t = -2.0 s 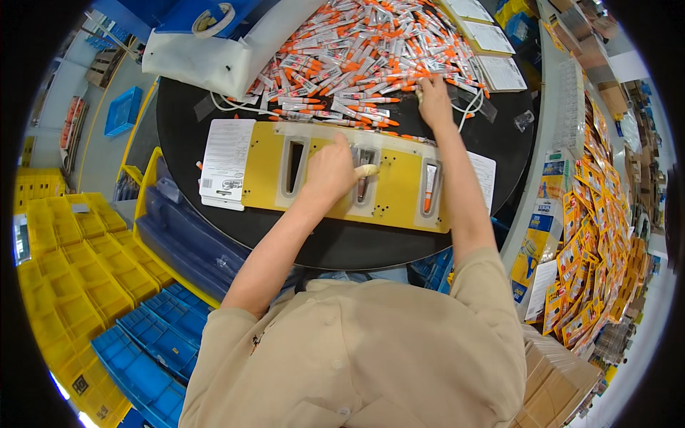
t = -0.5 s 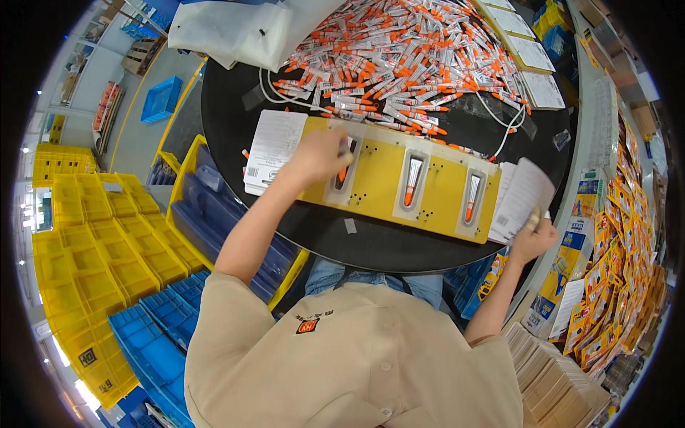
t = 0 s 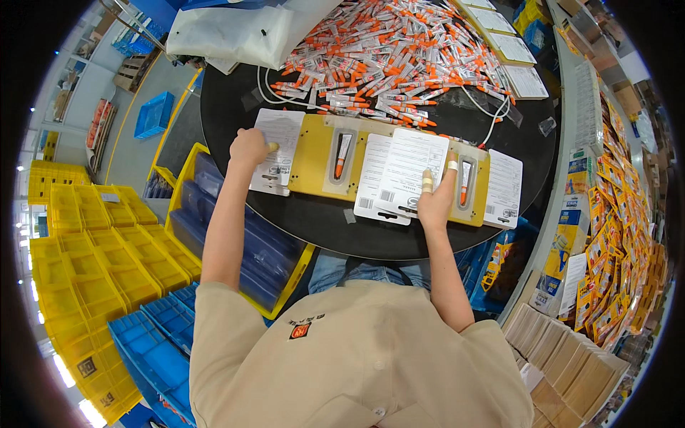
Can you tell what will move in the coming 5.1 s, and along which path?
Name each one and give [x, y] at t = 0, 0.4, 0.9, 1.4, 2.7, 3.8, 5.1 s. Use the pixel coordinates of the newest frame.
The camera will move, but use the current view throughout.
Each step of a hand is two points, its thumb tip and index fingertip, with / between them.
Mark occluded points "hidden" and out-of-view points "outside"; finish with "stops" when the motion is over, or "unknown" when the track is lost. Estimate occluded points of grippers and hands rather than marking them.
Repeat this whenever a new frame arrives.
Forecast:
white printed backing card: [382, 180] [380, 183] [380, 183] [260, 117] hidden hidden hidden
white printed backing card: [413, 171] [447, 190] [441, 194] [441, 194] hidden hidden hidden
white printed backing card: [276, 151] [319, 158] [319, 162] [241, 84] hidden hidden hidden
sealed glue blister packs: [491, 20] [491, 20] [491, 20] [491, 20] [388, 167] hidden hidden
orange-capped glue tube: hidden hidden hidden hidden hidden [479, 105] [485, 173]
stack of clear plastic blisters: hidden hidden hidden hidden [283, 167] [455, 174] [362, 147]
left hand: [273, 148]/[255, 143] [301, 159]/[288, 138] [322, 171]/[332, 143] [297, 116]/[292, 96] [288, 145]/[284, 142] [471, 178]/[451, 161] [377, 154]/[360, 133]
right hand: [433, 172]/[446, 156] [452, 194]/[466, 174] [538, 193]/[531, 204] [421, 262]/[408, 270] [401, 201]/[393, 188] [472, 111]/[477, 109] [493, 170]/[484, 156]

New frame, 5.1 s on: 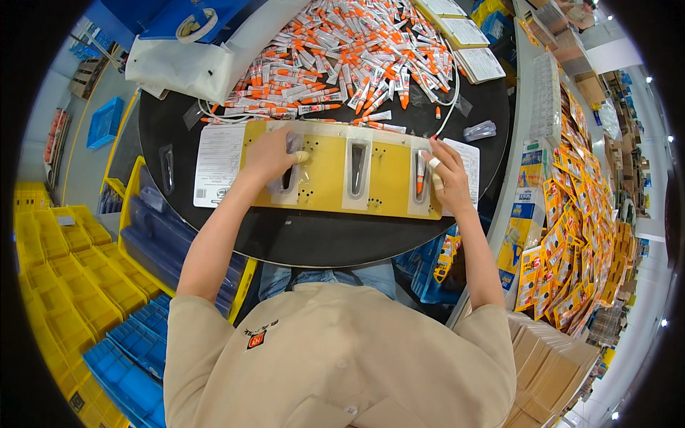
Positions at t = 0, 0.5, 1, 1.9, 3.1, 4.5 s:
white printed backing card: [218, 165] [218, 165] [218, 165] [222, 164] [258, 168] hidden
white printed backing card: hidden hidden hidden [464, 175] [329, 178] hidden
white printed backing card: [464, 171] [464, 171] [464, 171] [466, 171] [392, 188] hidden
orange-capped glue tube: hidden hidden [373, 125] [364, 164] hidden hidden
stack of clear plastic blisters: [291, 150] [276, 112] hidden hidden hidden hidden
left hand: [307, 157]/[290, 135] [288, 115]/[280, 102] [329, 96]/[324, 86] [213, 157]/[196, 150] [333, 202]/[338, 161] [204, 175]/[203, 177]
right hand: [434, 165]/[423, 151] [389, 116]/[390, 109] [365, 123]/[368, 104] [474, 172]/[487, 170] [492, 179]/[482, 190] [414, 217]/[435, 202]

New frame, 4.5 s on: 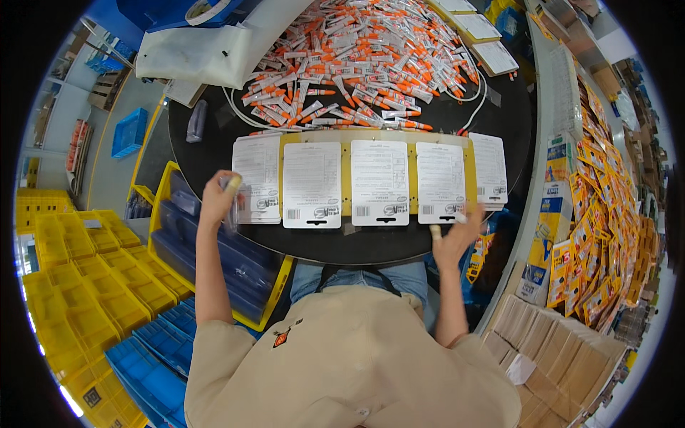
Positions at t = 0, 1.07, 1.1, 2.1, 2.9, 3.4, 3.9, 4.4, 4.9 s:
white printed backing card: [257, 179] [257, 179] [257, 179] [257, 179] [257, 179] [257, 179] [257, 179] [249, 177] [310, 177]
orange-capped glue tube: hidden hidden hidden hidden hidden hidden [300, 173] [313, 169] hidden
stack of clear plastic blisters: [230, 203] [451, 175] [452, 174] [386, 167] [307, 160] hidden hidden hidden hidden
left hand: [239, 178]/[237, 180] [456, 180]/[449, 163] [456, 179]/[448, 163] [400, 165]/[370, 154] [331, 162]/[303, 150] [299, 114]/[293, 107] [320, 171]/[308, 168] [242, 177]/[222, 174] [316, 174]/[300, 133]
right hand: [448, 215]/[467, 199] [618, 195]/[619, 194] [617, 184]/[619, 181] [462, 185]/[446, 171] [401, 171]/[389, 164] [328, 87]/[341, 80] [439, 275]/[429, 275] [498, 171]/[527, 168] [511, 164]/[516, 167]

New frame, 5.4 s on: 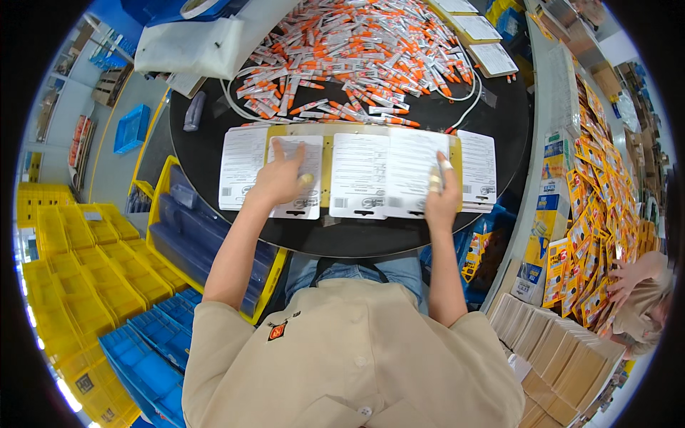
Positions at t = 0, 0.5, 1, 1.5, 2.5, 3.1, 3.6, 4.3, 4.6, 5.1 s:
round black turntable: [351, 109] [351, 109] [392, 85] [399, 86] [406, 96] stops
white printed backing card: outside outside outside outside [439, 168] hidden hidden hidden hidden hidden
white printed backing card: [294, 177] [290, 154] hidden hidden hidden hidden hidden hidden hidden hidden
white printed backing card: [417, 171] [390, 185] stops
stack of clear plastic blisters: hidden hidden hidden hidden hidden [347, 166] [446, 164] [384, 162] [351, 164] [325, 159]
left hand: [310, 179]/[301, 139] [301, 171]/[299, 138] [300, 165]/[298, 139] [265, 97]/[269, 100] [220, 152]/[225, 150] [356, 183]/[351, 146] [455, 172]/[439, 157] [393, 163]/[370, 151] [359, 161]/[351, 156] [338, 157]/[317, 141]
right hand: [431, 171]/[441, 150] [495, 158]/[512, 158] [459, 206]/[453, 214] [476, 189]/[485, 183] [417, 199]/[425, 176] [348, 167]/[343, 155] [555, 106]/[553, 99] [455, 180]/[448, 172] [419, 126]/[415, 115] [398, 105]/[400, 95]

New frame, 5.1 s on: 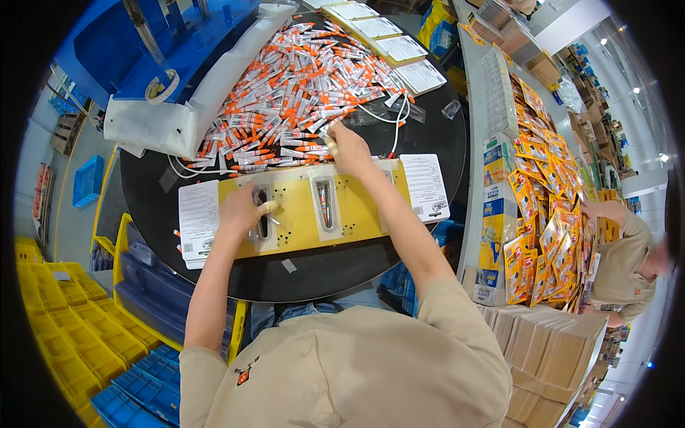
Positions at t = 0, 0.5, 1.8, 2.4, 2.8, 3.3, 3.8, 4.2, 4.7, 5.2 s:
round black turntable: [294, 144] [294, 144] [294, 144] [294, 144] [302, 138] [302, 143] [311, 137] [297, 152] stops
white printed backing card: [401, 48] [401, 48] [401, 48] [401, 48] [401, 48] [401, 48] [401, 48] [401, 48] [246, 243] hidden
white printed backing card: [377, 27] [377, 27] [377, 27] [377, 27] [377, 27] [377, 27] [377, 27] [377, 27] [254, 245] hidden
white printed backing card: [352, 12] [352, 12] [352, 12] [352, 12] [352, 12] [352, 12] [352, 12] [350, 200] [237, 236] [558, 203]
white printed backing card: [198, 221] [198, 221] [185, 213] [247, 224] [211, 216] [211, 216] hidden hidden hidden hidden
white printed backing card: hidden hidden [304, 220] [307, 220] [268, 221] [165, 170] hidden hidden hidden hidden
white printed backing card: [425, 187] [425, 187] [331, 207] [368, 212] [368, 212] [368, 212] hidden hidden hidden hidden
orange-capped glue tube: [330, 139] [324, 206] hidden hidden hidden hidden hidden hidden hidden hidden
orange-capped glue tube: hidden [255, 145] [263, 212] hidden hidden hidden hidden hidden hidden hidden
stack of clear plastic blisters: hidden hidden hidden hidden hidden [302, 273] [192, 249] [187, 238] [173, 238] [352, 226]
left hand: [274, 205]/[252, 192] [261, 143]/[255, 138] [167, 211]/[159, 204] [258, 242]/[251, 202] [286, 233]/[283, 204] [308, 255]/[314, 249] [196, 233]/[197, 237] [175, 215]/[179, 213] [150, 216]/[154, 210] [357, 227]/[360, 214]
right hand: [328, 143]/[330, 132] [320, 198]/[322, 186] [349, 197]/[356, 186] [443, 170]/[460, 165] [440, 207]/[440, 213] [410, 238]/[404, 233] [397, 247]/[400, 250] [374, 245]/[384, 223] [271, 267]/[259, 257] [546, 207]/[549, 204]

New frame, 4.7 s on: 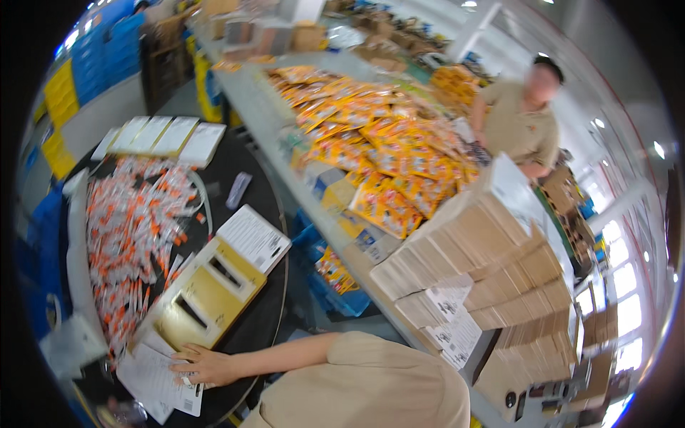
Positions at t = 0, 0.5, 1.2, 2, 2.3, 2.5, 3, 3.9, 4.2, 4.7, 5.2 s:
round black turntable: [166, 257] [166, 257] [166, 257] [166, 257] [166, 257] [166, 257] [166, 257] [166, 257] [166, 257] [166, 257] [166, 296]
white printed backing card: [180, 380] [379, 124] hidden hidden hidden hidden hidden hidden hidden hidden hidden
white printed backing card: hidden hidden hidden hidden hidden hidden [249, 243] [219, 276] [194, 332] [193, 331] [176, 345]
white printed backing card: [254, 238] [254, 238] [254, 238] [254, 238] [254, 238] [254, 238] [250, 238] [210, 242] [188, 308] [222, 290] [214, 318]
white printed backing card: hidden [140, 388] [140, 388] [140, 388] [140, 388] [140, 388] [140, 388] [140, 388] [141, 384] [161, 366] [140, 369]
orange-capped glue tube: hidden hidden [193, 204] [228, 274] [228, 274] [228, 274] [228, 274] [228, 274] [228, 274] hidden hidden
orange-capped glue tube: hidden hidden hidden [171, 267] [186, 299] [195, 316] [191, 310] [191, 310] hidden hidden hidden
orange-capped glue tube: hidden hidden hidden hidden hidden hidden [113, 272] [161, 345] [161, 345] hidden hidden
stack of clear plastic blisters: [126, 412] [208, 306] [223, 274] [189, 326] [167, 342] [161, 347] hidden hidden hidden hidden hidden
left hand: [100, 405]/[100, 400] [213, 303]/[205, 292] [228, 266]/[207, 276] [187, 310]/[171, 314] [170, 334]/[161, 333] [168, 343]/[150, 340] [127, 285]/[125, 270] [151, 351]/[136, 349] [134, 387]/[127, 392] [172, 369]/[147, 348] [188, 346]/[171, 320]
right hand: [199, 383]/[183, 383] [352, 138]/[356, 134] [192, 204]/[189, 187] [175, 265]/[178, 257] [184, 295]/[177, 285] [193, 317]/[180, 301] [254, 234]/[266, 216] [241, 239]/[241, 222] [199, 289]/[199, 274] [236, 271]/[228, 250] [298, 230]/[303, 234]

